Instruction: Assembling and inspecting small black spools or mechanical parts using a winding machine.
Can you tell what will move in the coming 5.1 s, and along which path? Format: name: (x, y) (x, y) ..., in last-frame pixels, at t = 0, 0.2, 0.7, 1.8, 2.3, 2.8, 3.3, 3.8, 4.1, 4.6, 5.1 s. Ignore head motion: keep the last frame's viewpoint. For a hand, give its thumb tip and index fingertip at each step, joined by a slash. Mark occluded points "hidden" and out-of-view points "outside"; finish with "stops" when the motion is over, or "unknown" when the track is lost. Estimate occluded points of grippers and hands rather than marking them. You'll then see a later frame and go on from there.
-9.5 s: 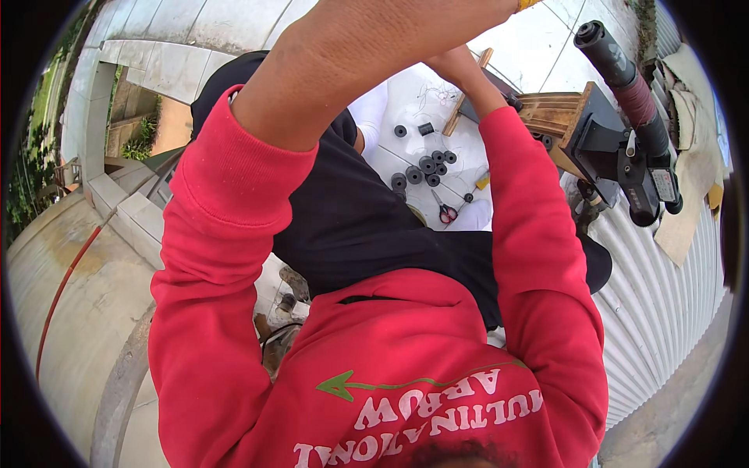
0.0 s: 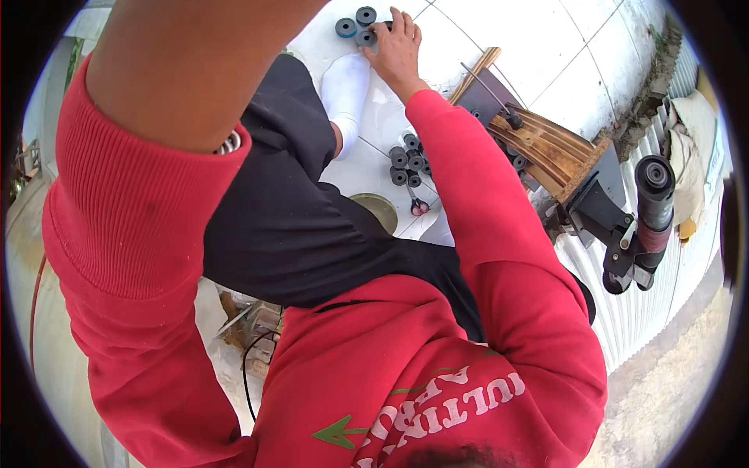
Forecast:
green thread spool: (366, 39) (368, 49) (408, 170) (461, 240) (458, 225) (474, 216) (481, 217) (476, 207) (474, 202) (468, 195) (456, 185)
right hand: (366, 46)/(373, 24) (366, 61)/(378, 39) (439, 178)/(417, 150) (480, 255)/(483, 245) (493, 237)/(496, 219) (493, 223)/(493, 212) (501, 224)/(498, 216) (501, 235)/(500, 230) (516, 250)/(510, 243) (569, 257)/(566, 250) (580, 232)/(580, 230)

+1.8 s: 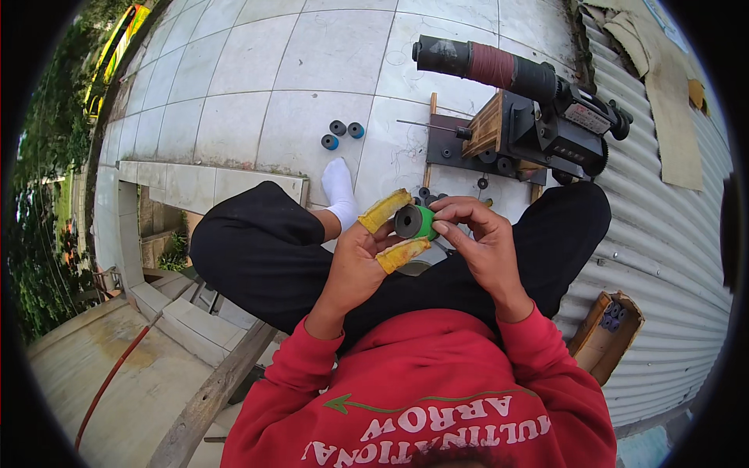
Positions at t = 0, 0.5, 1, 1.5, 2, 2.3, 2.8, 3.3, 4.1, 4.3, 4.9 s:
green thread spool: (415, 222) (410, 214) (415, 200) (423, 198) (425, 198) (434, 200) (430, 199) (421, 199) (428, 191) (428, 189) (432, 183)
left hand: (418, 250)/(407, 196) (411, 239)/(401, 192) (415, 225)/(404, 176) (422, 221)/(414, 175) (423, 217)/(416, 181) (432, 218)/(423, 181) (425, 212)/(417, 177) (418, 210)/(410, 176) (427, 211)/(416, 170) (428, 207)/(416, 170) (432, 202)/(418, 165)
right hand: (439, 227)/(438, 218) (442, 208)/(440, 195) (435, 197)/(432, 191) (444, 196)/(441, 193) (461, 207)/(460, 205) (492, 216)/(486, 215) (577, 201)/(574, 199) (580, 175)/(583, 176) (449, 210)/(451, 187) (445, 201)/(445, 188) (468, 76)/(477, 42)

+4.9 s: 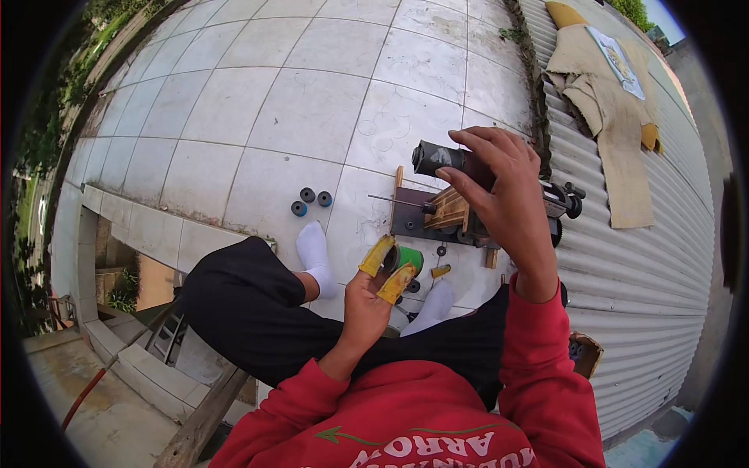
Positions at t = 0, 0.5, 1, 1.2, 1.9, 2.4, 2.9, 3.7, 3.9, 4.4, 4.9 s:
left hand: (406, 277)/(392, 242) (403, 284)/(392, 252) (405, 286)/(393, 254) (404, 284)/(389, 250) (403, 285)/(390, 251) (401, 283)/(388, 249) (400, 283)/(388, 249) (393, 276)/(384, 245) (396, 280)/(383, 246) (410, 292)/(395, 255) (410, 298)/(404, 271)
right hand: (453, 174)/(465, 143) (451, 183)/(457, 158) (452, 181)/(458, 163) (454, 181)/(459, 163) (455, 172)/(461, 165) (455, 170)/(460, 163) (454, 183)/(460, 175) (443, 283)/(449, 273) (436, 290)/(439, 282) (426, 288)/(429, 279) (428, 286)/(432, 273)

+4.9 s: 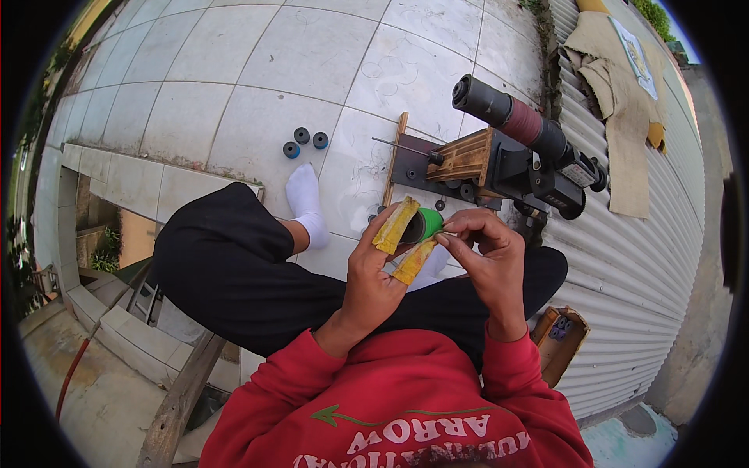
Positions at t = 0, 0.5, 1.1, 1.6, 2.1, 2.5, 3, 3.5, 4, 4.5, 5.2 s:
green thread spool: (424, 226) (424, 229) (428, 224) (427, 222) (458, 163) (455, 155) (455, 149) (464, 142) (466, 150) (466, 180) (420, 181)
left hand: (421, 254)/(416, 224) (421, 257)/(415, 223) (422, 236)/(407, 192) (421, 227)/(405, 186) (437, 158)/(438, 136) (439, 157)/(442, 137) (433, 154)/(439, 136) (437, 155)/(443, 136) (429, 153)/(447, 140) (415, 144)/(435, 148) (375, 136)/(401, 141)
right hand: (442, 243)/(449, 228) (444, 242)/(445, 223) (457, 215)/(458, 214) (466, 209)/(465, 206) (497, 117)/(502, 115) (488, 93)/(496, 89) (506, 103)/(499, 74) (485, 111)/(487, 82) (502, 150)/(525, 115) (447, 181)/(465, 141) (418, 170)/(410, 153)

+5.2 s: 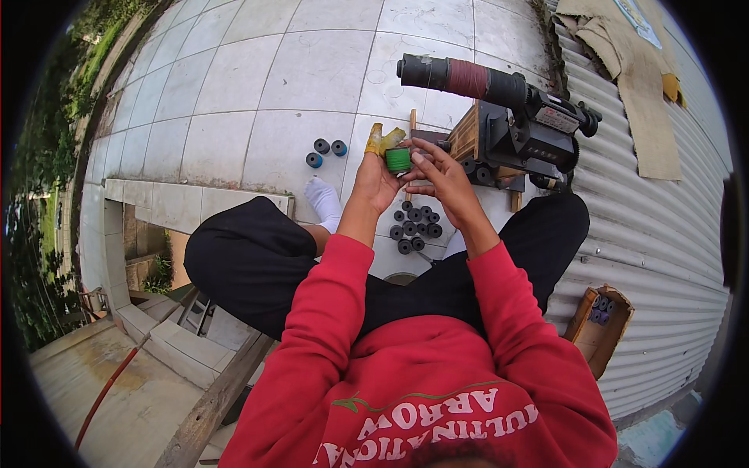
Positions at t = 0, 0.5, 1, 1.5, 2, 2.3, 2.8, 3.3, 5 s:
green thread spool: (399, 159) (382, 158) (368, 142) (370, 132) (369, 129) (377, 134) (408, 138) (420, 141) hidden
left hand: (377, 134)/(403, 135) (374, 142)/(384, 145) (359, 130)/(372, 139) (354, 140)/(361, 141) (356, 132)/(359, 137) (365, 139)/(368, 143) (393, 144)/(390, 146) (380, 151)/(378, 159) (428, 147)/(432, 133)
right hand: (416, 156)/(411, 143) (407, 177)/(416, 156) (407, 181)/(410, 166) (402, 183)/(403, 171) (401, 182)/(402, 173) (401, 183)/(402, 174) (411, 191)/(411, 181) (434, 183)/(439, 167) (616, 146)/(624, 113)

